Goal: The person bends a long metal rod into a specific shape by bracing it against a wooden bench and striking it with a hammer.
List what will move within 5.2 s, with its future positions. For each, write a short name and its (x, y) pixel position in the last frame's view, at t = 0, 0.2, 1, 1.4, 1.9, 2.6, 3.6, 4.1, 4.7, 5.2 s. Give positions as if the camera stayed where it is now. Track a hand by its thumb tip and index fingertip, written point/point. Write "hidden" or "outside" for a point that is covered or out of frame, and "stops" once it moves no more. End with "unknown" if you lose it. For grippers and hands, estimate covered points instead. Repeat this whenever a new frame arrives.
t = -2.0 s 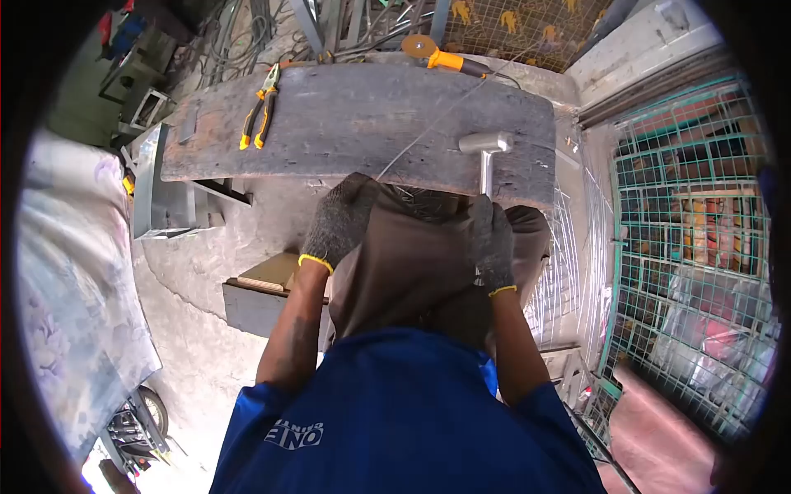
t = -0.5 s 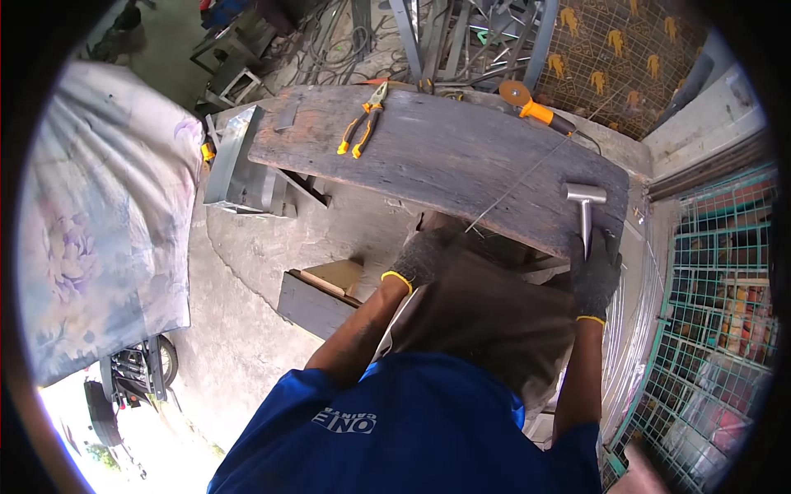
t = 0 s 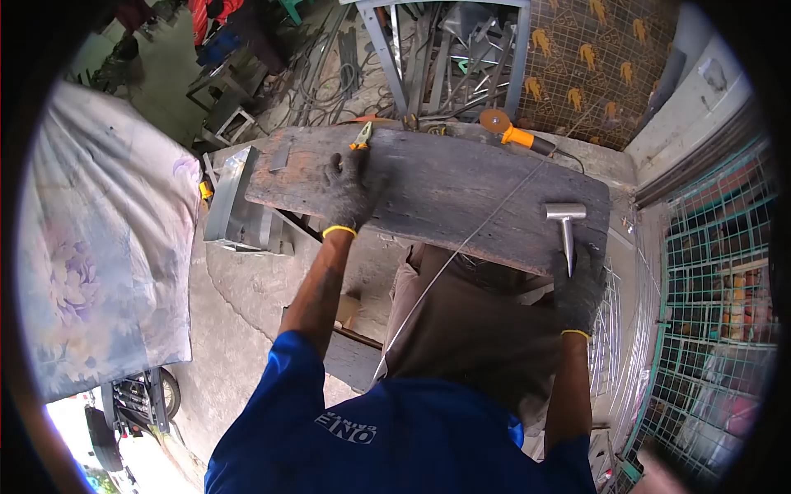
long thin metal rod: (463, 245) (463, 245) (499, 214) (441, 234) (477, 206) (684, 85) (430, 122) (459, 300) (478, 295) (446, 259)
silver metal hammer: (567, 240) (569, 241) (574, 247) (570, 256) stops
left hand: (381, 178)/(356, 151) (365, 183)/(361, 157) (471, 243)/(474, 228) (413, 270)/(420, 247) (376, 228)/(433, 196) (607, 50)/(603, 13) (227, 125)/(302, 110) (429, 302)/(452, 293) (447, 355)/(459, 336) (421, 300)/(424, 295)
right hand: (564, 261)/(582, 246) (566, 260)/(584, 247) (570, 262)/(586, 252) (606, 220)/(628, 197) (685, 251)/(712, 234) unknown

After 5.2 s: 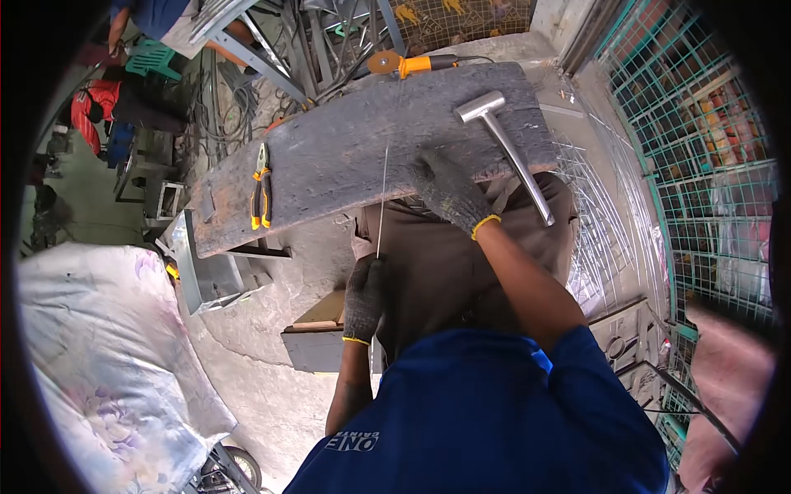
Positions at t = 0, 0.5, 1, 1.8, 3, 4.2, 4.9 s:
long thin metal rod: (382, 212) (384, 210) (394, 206) (379, 207) (383, 201) (376, 206) (407, 195)
silver metal hammer: (508, 148) (502, 140) (498, 147) (481, 152) (428, 130) (469, 159) (471, 155)
left hand: (378, 264)/(382, 258) (366, 307)/(370, 298) (371, 314)/(378, 310) (370, 308)/(378, 309) (370, 312)/(379, 312) (366, 297)/(378, 305) (388, 266)/(391, 256)
right hand: (415, 170)/(419, 161) (511, 170)/(525, 153) (501, 176)/(510, 175) (482, 168)/(473, 187) (447, 171)/(457, 159) (474, 197)/(477, 185) (483, 199)/(485, 190)

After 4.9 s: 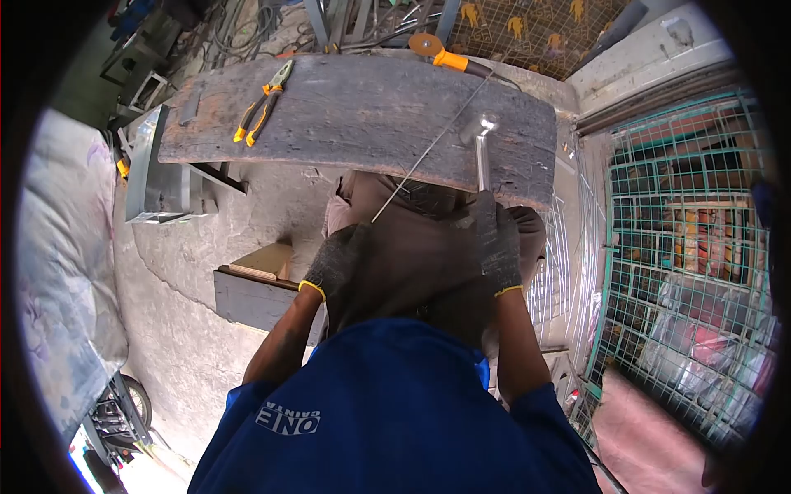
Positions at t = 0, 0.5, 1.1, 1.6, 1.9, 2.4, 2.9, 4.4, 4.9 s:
long thin metal rod: (408, 177) (407, 176) (409, 175) (408, 175) (408, 177) (415, 171) (435, 158) (400, 183) (400, 181)
silver metal hammer: (482, 167) (473, 143) (474, 160) (469, 166) (458, 175) (478, 187) (498, 189) (506, 202) (468, 157)
left hand: (364, 239)/(366, 230) (363, 239)/(366, 231) (360, 240)/(369, 226) (360, 243)/(368, 226) (360, 245)/(369, 224) (371, 236)/(378, 219) (398, 205)/(392, 207) (326, 293)/(328, 289) (320, 282)/(326, 292)
right hand: (477, 210)/(479, 202) (467, 194)/(472, 173) (473, 211)/(479, 193) (467, 213)/(475, 215) (459, 214)/(468, 218) (469, 228)/(472, 227) (494, 228)/(486, 223) (497, 225)/(483, 232) (475, 203)/(482, 184)

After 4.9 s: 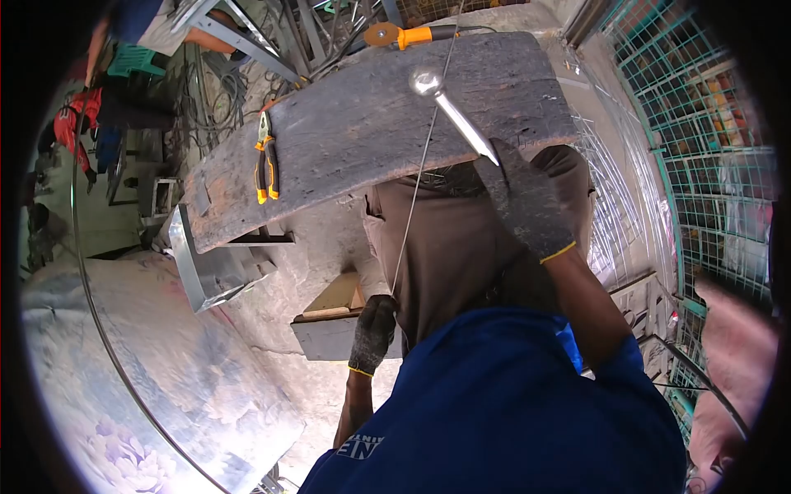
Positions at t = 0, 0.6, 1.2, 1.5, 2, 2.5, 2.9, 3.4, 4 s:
long thin metal rod: (419, 177) (421, 175) (421, 176) (420, 182) (420, 184) (419, 183) (420, 186) (419, 193) (418, 196)
silver metal hammer: (465, 127) (464, 129) (461, 115) (461, 103) (479, 103) (480, 111) (458, 115) (487, 120) (465, 111)
left hand: (384, 302)/(394, 309) (391, 311)/(397, 312) (386, 321)/(392, 326) (386, 326)/(394, 332) (387, 334)/(396, 338) (385, 331)/(390, 331) (387, 334)/(390, 334) (383, 354)/(392, 357) (380, 359)/(386, 365)
right hand: (493, 170)/(492, 147) (483, 174)/(485, 158) (480, 149)/(486, 129) (484, 138)/(487, 118) (497, 141)/(500, 124) (505, 171)/(490, 140) (478, 171)/(480, 144) (501, 170)/(499, 147) (485, 152)/(490, 138)

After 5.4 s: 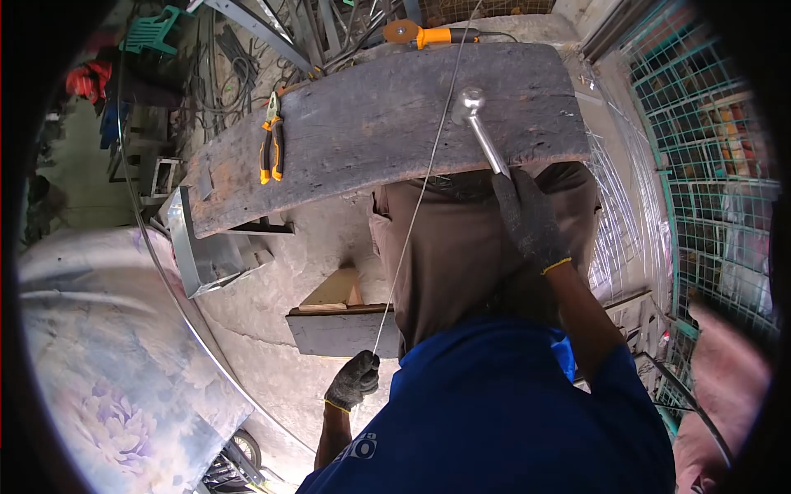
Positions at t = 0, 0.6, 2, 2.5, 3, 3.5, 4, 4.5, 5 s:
long thin metal rod: (421, 194) (403, 191) (414, 192) (420, 206) (422, 207) (415, 209) (411, 210) (408, 214) (404, 218)
silver metal hammer: (488, 146) (496, 151) (496, 137) (491, 139) (496, 61) (500, 117) (474, 71) (466, 95) (445, 118)
left hand: (366, 356)/(374, 367) (367, 320)/(367, 323) (378, 345)/(390, 361) (374, 373)/(382, 388) (376, 379)/(383, 393) (370, 386)/(377, 401) (368, 392)/(375, 408) stops
right hand: (501, 183)/(507, 179) (504, 207)/(506, 184) (505, 175)/(504, 174) (504, 175)/(493, 175) (506, 121)/(501, 106) (515, 148)/(519, 142) (493, 127)/(500, 94) (486, 143)/(491, 134) (470, 166)/(478, 150)

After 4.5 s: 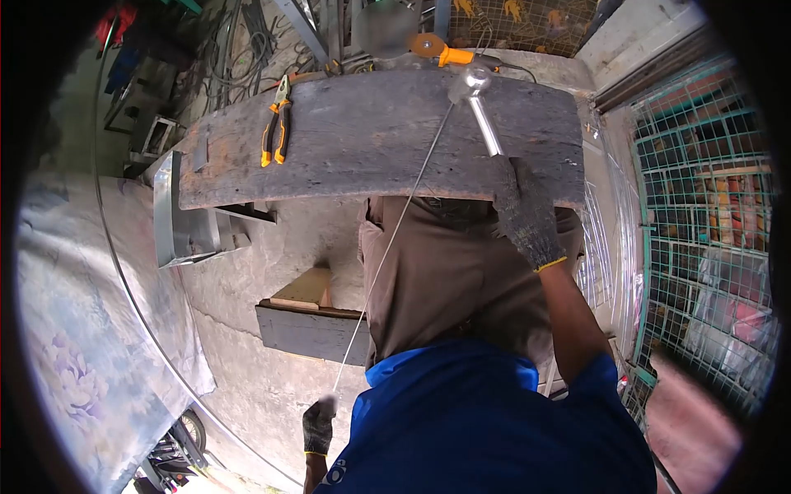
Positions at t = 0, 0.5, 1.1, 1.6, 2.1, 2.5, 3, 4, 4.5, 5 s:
long thin metal rod: (397, 227) (392, 231) (393, 232) (395, 235) (391, 237) (390, 231) (412, 221) (338, 289) (313, 281) (331, 224)
silver metal hammer: (486, 128) (462, 146) (510, 112) (473, 104) (473, 119) (505, 127) (512, 131) stops
left hand: (328, 399)/(332, 415) (328, 399)/(333, 415) (329, 404)/(333, 421) (330, 418)/(334, 434) (328, 423)/(331, 439) (328, 414)/(334, 431) (381, 337)/(383, 328) (322, 350)/(332, 344) (315, 293)/(321, 287) (327, 213)/(334, 214)
right hand: (495, 179)/(500, 170) (476, 197)/(485, 184) (513, 175)/(519, 149) (490, 166)/(492, 143) (484, 160)/(495, 159) (514, 163)/(524, 160) (521, 172)/(526, 160) (520, 170)/(529, 156) (518, 168)/(524, 158) (516, 167)/(519, 152)

